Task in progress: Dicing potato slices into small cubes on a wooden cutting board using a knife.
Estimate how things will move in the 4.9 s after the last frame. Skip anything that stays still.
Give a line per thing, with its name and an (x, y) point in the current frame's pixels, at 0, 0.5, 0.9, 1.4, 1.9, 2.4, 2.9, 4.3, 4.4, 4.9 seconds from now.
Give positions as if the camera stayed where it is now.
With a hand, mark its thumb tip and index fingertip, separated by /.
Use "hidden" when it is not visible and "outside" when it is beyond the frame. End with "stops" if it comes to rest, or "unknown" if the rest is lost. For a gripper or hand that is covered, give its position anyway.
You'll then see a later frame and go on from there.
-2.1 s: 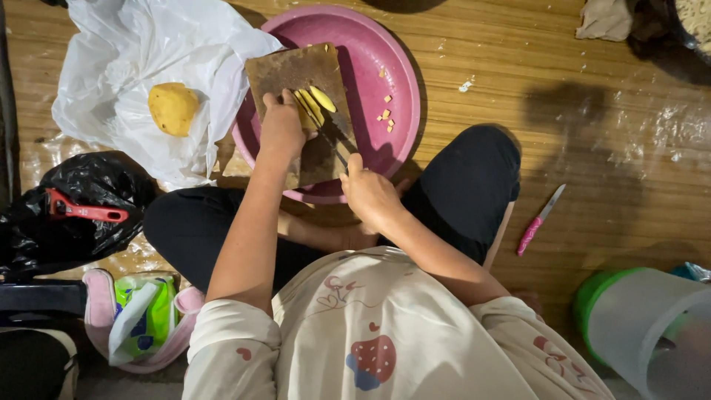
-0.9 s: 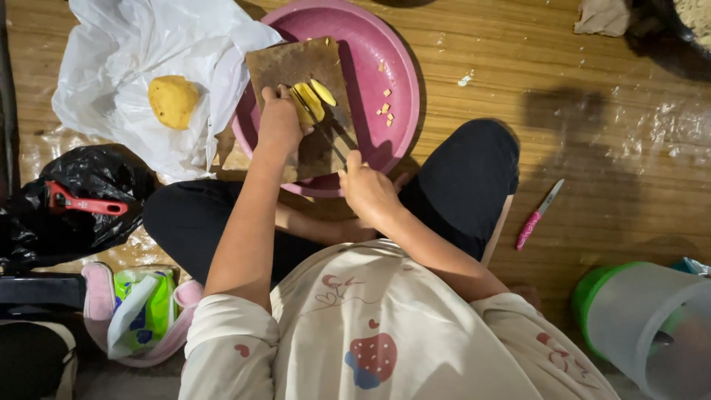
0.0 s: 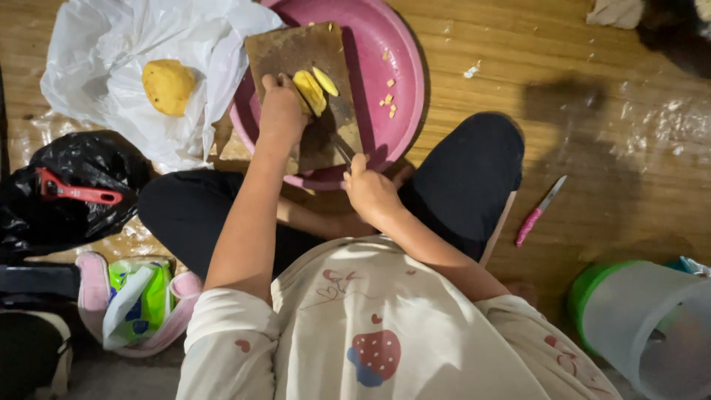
black-handled kitchen knife: (337, 143) (327, 139) (323, 134) (335, 147) (327, 142) (326, 146) (353, 158) (400, 138) (398, 139) (388, 140)
bunch of cut potato pieces: (310, 92) (309, 94) (308, 95) (309, 96) (308, 95) (310, 98) (311, 97) (326, 89) (327, 87) (316, 100)
left hand: (312, 120)/(282, 79) (307, 125)/(278, 83) (305, 121)/(279, 85) (300, 124)/(273, 83) (283, 111)/(288, 111) (288, 109)/(290, 105) (295, 112)/(292, 106) (341, 93)/(288, 70) (339, 93)/(290, 66) (320, 119)/(311, 57)
right hand: (345, 177)/(358, 169) (332, 171)/(344, 167) (326, 155)/(338, 156) (343, 225)/(364, 176) (333, 177)/(346, 175) (329, 177)/(342, 172) (367, 194)/(376, 184) (397, 158)/(407, 151) (395, 157)/(405, 152) (382, 164)/(393, 156)

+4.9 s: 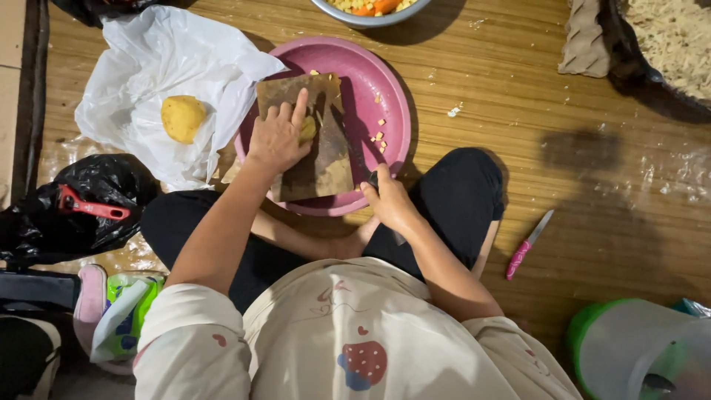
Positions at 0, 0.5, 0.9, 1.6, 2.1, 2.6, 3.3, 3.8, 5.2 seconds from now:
black-handled kitchen knife: (369, 164) (355, 156) (365, 128) (360, 124) (336, 151) (331, 140) (332, 149) (322, 138) (334, 161)
left hand: (310, 145)/(302, 91) (309, 146)/(280, 114) stops
right hand: (362, 186)/(373, 179) (356, 181)/(369, 174) (386, 148)/(391, 139) (380, 138)/(382, 128) (340, 178)/(351, 170) (339, 168)/(352, 164) (342, 177)/(354, 172) (325, 163)/(339, 155) (347, 190)/(359, 180)

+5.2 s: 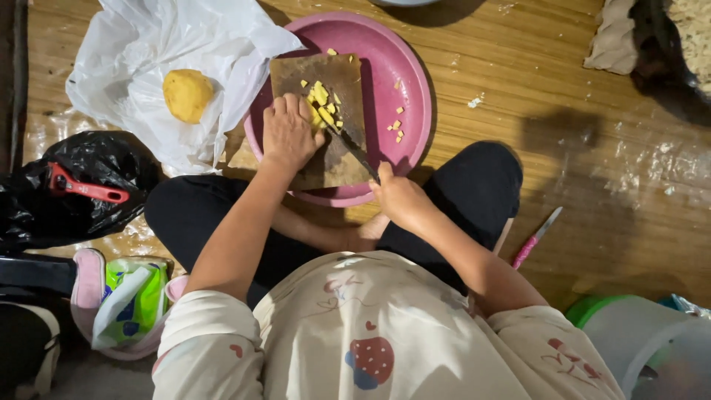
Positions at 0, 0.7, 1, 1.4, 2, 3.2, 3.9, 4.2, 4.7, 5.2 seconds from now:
black-handled kitchen knife: (359, 156) (343, 144) (335, 137) (354, 159) (338, 145) (333, 145) (341, 164) (337, 158) (356, 173) (339, 165)
left hand: (321, 133)/(297, 102) (318, 137)/(293, 104) (318, 138)/(293, 104) (322, 142)/(289, 101) (316, 140)/(291, 104) (307, 137)/(288, 110) (312, 140)/(289, 108) (297, 133)/(287, 115) (308, 140)/(292, 120) (294, 135)/(289, 123)
right hand: (372, 187)/(382, 176) (354, 176)/(366, 161) (340, 168)/(353, 153) (366, 190)/(378, 183) (343, 175)/(357, 160) (335, 172)/(348, 157) (347, 194)/(361, 181) (343, 186)/(357, 172) (368, 202)/(380, 188) (345, 195)/(358, 184)

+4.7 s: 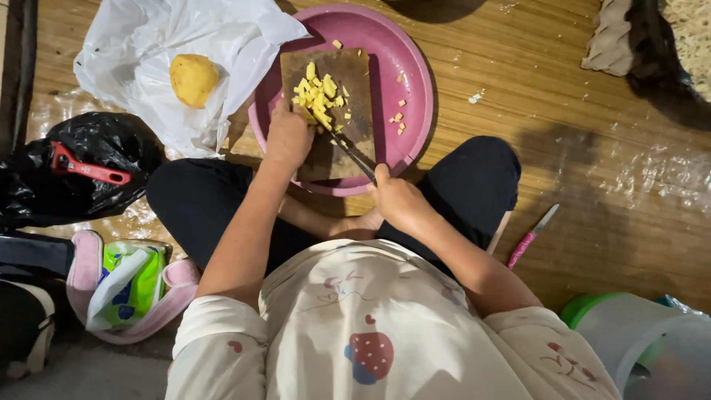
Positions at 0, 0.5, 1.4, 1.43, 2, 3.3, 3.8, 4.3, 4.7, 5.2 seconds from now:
black-handled kitchen knife: (359, 160) (342, 150) (345, 158) (345, 158) (344, 155) (358, 170) (372, 175) (396, 158) (437, 143) outside
wooden cutting board: (327, 114) (327, 114) (327, 114) (327, 114) (327, 114) (327, 114) (327, 114) (335, 120) (336, 78) outside
bunch of cut potato pieces: (318, 97) (316, 97) (316, 102) (316, 102) (317, 100) (319, 102) (319, 114) (319, 109) (328, 52) outside
left hand: (312, 129)/(297, 110) (298, 124)/(293, 112) (300, 130)/(291, 119) (299, 129)/(292, 120) (294, 124)/(292, 127) (301, 133)/(298, 124) (333, 153)/(350, 141) (301, 132)/(298, 126) (289, 82)/(277, 76) outside
right hand: (370, 188)/(382, 176) (348, 180)/(361, 170) (353, 186)/(365, 178) (353, 186)/(365, 177) (351, 184)/(364, 176) (372, 203)/(382, 189) (393, 203)/(400, 200) (392, 179)/(405, 166) (426, 158)/(433, 148) outside

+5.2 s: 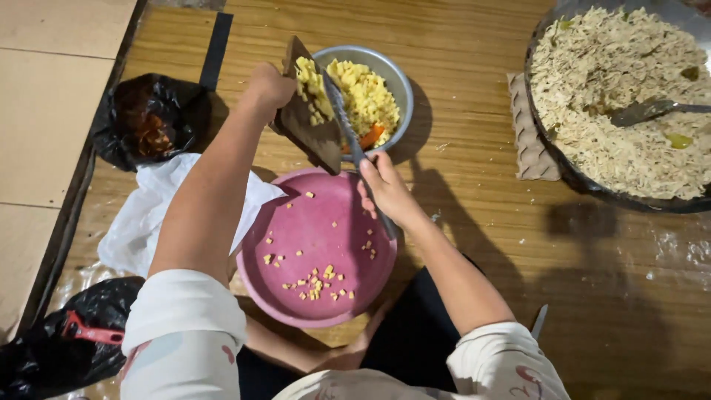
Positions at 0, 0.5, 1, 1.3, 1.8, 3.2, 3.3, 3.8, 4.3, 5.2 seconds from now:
black-handled kitchen knife: (354, 147) (350, 159) (348, 143) (341, 150) (367, 153) (322, 274) (324, 274) (310, 305) (347, 273) (362, 274)
wooden cutting board: (308, 107) (306, 105) (299, 99) (296, 87) (283, 103) (312, 245) stops
bunch of cut potato pieces: (314, 89) (346, 96) (346, 96) (346, 96) (346, 96) hidden hidden hidden hidden hidden
peeled yellow potato: (195, 239) (195, 239) (195, 239) (195, 239) (195, 239) (200, 230) (198, 229) (181, 247) (304, 247) (307, 249)
left hand: (295, 82)/(290, 89) (281, 85)/(271, 87) (268, 76)/(261, 85) (265, 69)/(252, 71) (242, 96)/(227, 102) (207, 244)/(173, 223) (204, 240)/(170, 222) (175, 249)/(163, 248) (303, 237)/(293, 238) (321, 269)/(292, 238)
right hand: (361, 161)/(363, 171) (348, 147)/(353, 159) (346, 131)/(350, 143) (348, 158)/(348, 168) (370, 154)/(373, 162) (323, 296)/(328, 289) (326, 296)/(331, 289) (314, 326)/(318, 307) (348, 295)/(355, 281) (358, 293)/(369, 281)

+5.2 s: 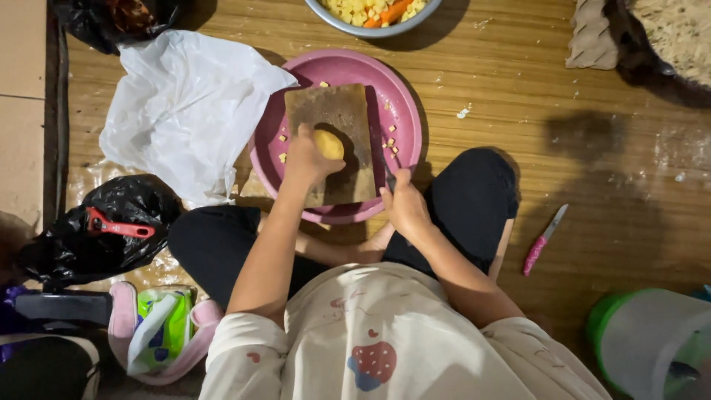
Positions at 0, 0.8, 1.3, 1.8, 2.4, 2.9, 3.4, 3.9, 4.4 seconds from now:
black-handled kitchen knife: (388, 172) (355, 177) (356, 171) (368, 175) (357, 182) (344, 156) (344, 154) (367, 186) (356, 187)
peeled yellow potato: (325, 147) (321, 132) (319, 125) (319, 130) (323, 134) (319, 130) (321, 132) (322, 144) (321, 141)
left hand: (346, 166)/(312, 132) (329, 161)/(310, 131) (332, 161)/(309, 131) stops
right hand: (383, 192)/(395, 180) (366, 205)/(383, 200) (363, 195)/(381, 190) (376, 198)/(390, 192) (367, 210)/(384, 204) (349, 178)/(364, 173) (349, 175)/(363, 170) (372, 207)/(385, 203) (363, 210)/(378, 207)

